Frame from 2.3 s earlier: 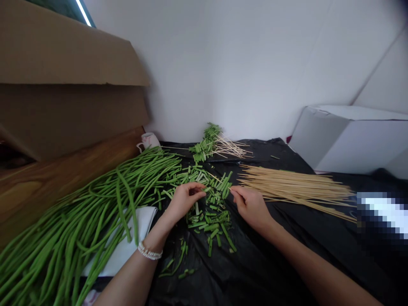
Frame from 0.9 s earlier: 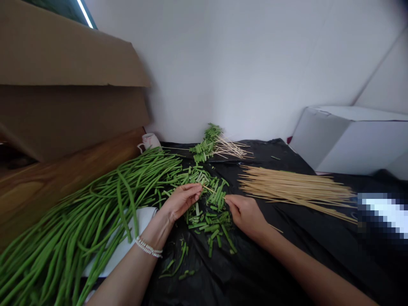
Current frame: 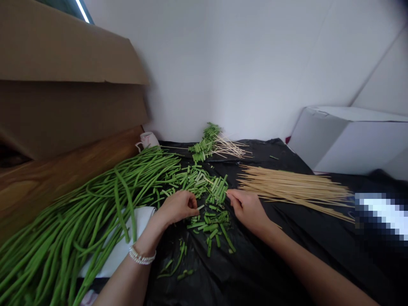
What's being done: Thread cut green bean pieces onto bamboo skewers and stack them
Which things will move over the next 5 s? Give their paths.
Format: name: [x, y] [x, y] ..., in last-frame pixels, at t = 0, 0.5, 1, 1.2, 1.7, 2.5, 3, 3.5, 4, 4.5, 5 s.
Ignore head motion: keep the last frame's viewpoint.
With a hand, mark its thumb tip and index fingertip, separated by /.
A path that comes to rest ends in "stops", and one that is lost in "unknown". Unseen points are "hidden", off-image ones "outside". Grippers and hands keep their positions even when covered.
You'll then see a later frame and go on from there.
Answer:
cut green bean piece: [200, 207] [204, 195] [200, 179] [200, 179] [199, 177] [201, 181] [209, 188] hidden hidden hidden hidden
cut green bean piece: hidden hidden hidden hidden hidden hidden hidden hidden [199, 197] [198, 180] [199, 179]
left hand: [199, 213]/[195, 211] [203, 196]/[202, 193] [201, 185]/[199, 181] [201, 184]/[200, 180] [199, 182]/[198, 178] [201, 186]/[201, 182] [210, 191]/[209, 191] [196, 191]/[192, 195] [197, 198]/[197, 198] [199, 185]/[199, 181] [199, 184]/[199, 181]
right hand: [230, 195]/[224, 196] [230, 196]/[224, 197] [227, 199]/[221, 200] [228, 199]/[221, 200] [227, 200]/[221, 201] [227, 200]/[222, 204] [227, 200]/[221, 205] [230, 195]/[225, 196] [229, 196]/[224, 196] [227, 198]/[221, 200] [227, 199]/[221, 202]

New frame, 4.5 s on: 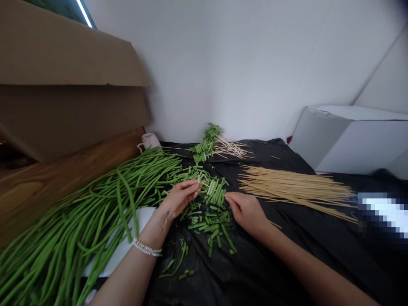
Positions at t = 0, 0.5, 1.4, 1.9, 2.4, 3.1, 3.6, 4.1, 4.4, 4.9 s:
cut green bean piece: [199, 180] [200, 179] [208, 190] hidden hidden hidden hidden hidden hidden hidden
left hand: [201, 186]/[200, 182] [200, 185]/[200, 181] [208, 192]/[206, 191] [197, 192]/[193, 195] [201, 190]/[199, 190] [199, 185]/[198, 181] [202, 187]/[200, 184] [202, 189]/[199, 186] [203, 187]/[199, 184] [206, 191]/[203, 190]

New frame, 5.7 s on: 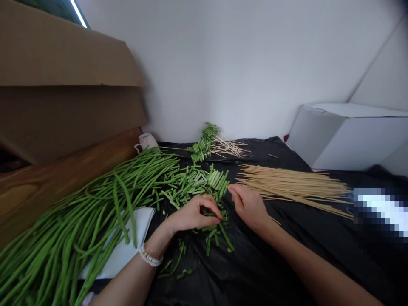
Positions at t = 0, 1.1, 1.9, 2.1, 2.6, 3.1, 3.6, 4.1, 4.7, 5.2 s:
bamboo skewer with green bean pieces: [224, 184] [221, 190] [218, 193] [218, 194] [219, 195] [218, 193] [232, 163] [253, 147] [235, 118] [221, 122]
cut green bean piece: [222, 224] [193, 177] [196, 178] [198, 180] [202, 187] hidden hidden hidden hidden hidden
left hand: [220, 223]/[223, 220] [195, 183]/[193, 178] [196, 185]/[194, 179] [200, 186]/[198, 182] [202, 187]/[200, 187] [200, 184]/[198, 184] [192, 177]/[194, 178] [226, 222]/[220, 214] [230, 233]/[220, 216] [229, 228]/[218, 215]
right hand: [232, 190]/[228, 193] [228, 194]/[224, 195] [227, 199]/[221, 201] [226, 199]/[221, 202] [227, 200]/[222, 205] [226, 198]/[220, 197] [243, 178]/[239, 181] [255, 154]/[255, 156] [244, 128]/[245, 128] [228, 134]/[227, 134]

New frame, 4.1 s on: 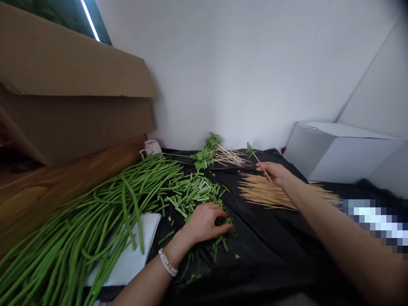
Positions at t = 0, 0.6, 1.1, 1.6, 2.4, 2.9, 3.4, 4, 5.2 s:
bamboo skewer with green bean pieces: [256, 158] [239, 130] [224, 133] [226, 147] hidden hidden hidden hidden hidden
left hand: [232, 227]/[226, 221] [238, 238]/[226, 222] [236, 233]/[224, 222] [235, 228]/[227, 219] [234, 224]/[228, 217] [234, 225]/[228, 217] [233, 225]/[228, 217] stops
right hand: [257, 164]/[257, 166] [247, 140]/[247, 140] [231, 144]/[230, 144] [246, 152]/[245, 153] [276, 184]/[273, 186] [273, 183]/[271, 184] [275, 184]/[270, 184] [276, 183]/[268, 182] [269, 184]/[267, 185]

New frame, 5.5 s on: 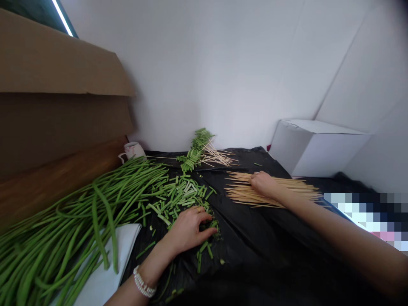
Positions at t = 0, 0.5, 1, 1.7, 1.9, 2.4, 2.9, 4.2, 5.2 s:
bamboo skewer: [260, 181] [248, 173] [228, 194] [230, 198] [230, 200] [226, 201] [225, 206] stops
cut green bean piece: hidden hidden hidden hidden [194, 203] [193, 192] [193, 191] [198, 195] [194, 192]
left hand: [216, 229]/[213, 222] [213, 223]/[211, 222] [182, 198]/[186, 197] [189, 197]/[188, 202] [195, 205]/[193, 206] [193, 197]/[192, 195] [193, 198]/[193, 193] [197, 200]/[197, 195] [194, 199]/[193, 194]
right hand: [254, 184]/[253, 185] [245, 174]/[239, 172] [221, 195]/[215, 190] [224, 199]/[216, 194] [223, 200]/[216, 192] [221, 202]/[213, 194] [217, 207]/[209, 199] stops

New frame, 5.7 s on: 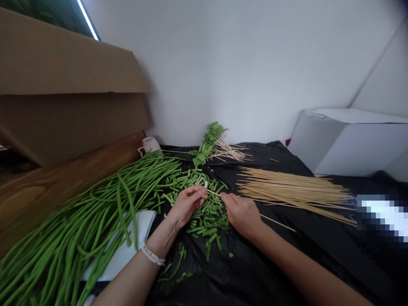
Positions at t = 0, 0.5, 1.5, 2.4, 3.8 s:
cut green bean piece: [206, 185] [209, 188] [221, 190] [216, 194] [218, 193]
cut green bean piece: hidden hidden [203, 199] [202, 185] [215, 191]
left hand: [206, 191]/[205, 189] [209, 194]/[208, 193] [203, 201]/[205, 201] [203, 190]/[202, 186] [203, 190]/[204, 190]

